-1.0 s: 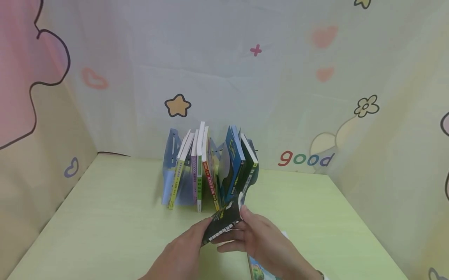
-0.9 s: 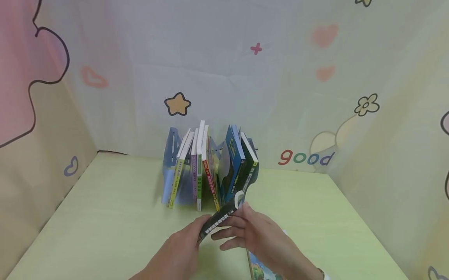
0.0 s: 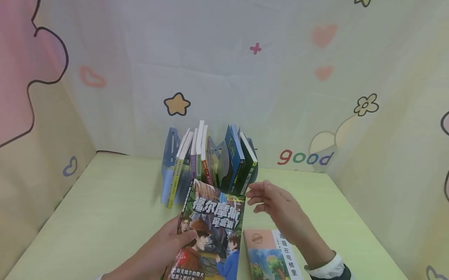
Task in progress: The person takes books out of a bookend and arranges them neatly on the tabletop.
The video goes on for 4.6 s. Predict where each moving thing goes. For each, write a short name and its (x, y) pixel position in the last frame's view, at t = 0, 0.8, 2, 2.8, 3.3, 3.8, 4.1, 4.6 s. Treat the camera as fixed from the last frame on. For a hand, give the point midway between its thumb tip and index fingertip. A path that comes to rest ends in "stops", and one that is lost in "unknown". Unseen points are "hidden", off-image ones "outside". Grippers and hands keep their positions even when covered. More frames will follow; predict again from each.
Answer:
dark illustrated Sherlock Holmes book: (210, 235) hidden (219, 254) (221, 255) (216, 256) stops
right hand: (256, 181) (259, 152) (253, 156) stops

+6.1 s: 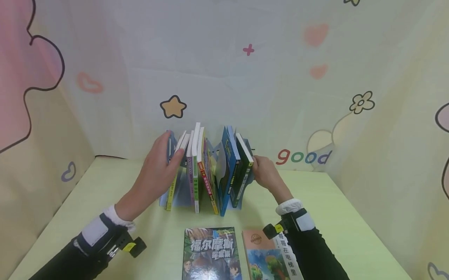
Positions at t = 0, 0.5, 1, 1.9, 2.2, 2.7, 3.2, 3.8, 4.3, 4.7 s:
light blue book with red and yellow title: (179, 145) (179, 145) (178, 139) (173, 147) (171, 150) (166, 162) (158, 171) (148, 184) (132, 195) (134, 202)
left hand: (182, 140) (185, 133) (187, 138) (191, 146) (193, 149) (180, 157) (172, 165) (157, 180) (140, 184) (134, 187)

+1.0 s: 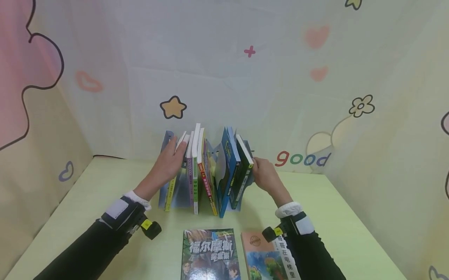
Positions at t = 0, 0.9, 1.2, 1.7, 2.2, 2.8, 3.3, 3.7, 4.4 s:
light blue book with red and yellow title: (180, 144) (174, 152) (172, 155) (167, 167) (159, 177) (149, 190) (134, 201) (135, 208) (161, 235)
left hand: (187, 139) (191, 147) (193, 150) (180, 158) (171, 166) (156, 181) (139, 185) (133, 188) (153, 207)

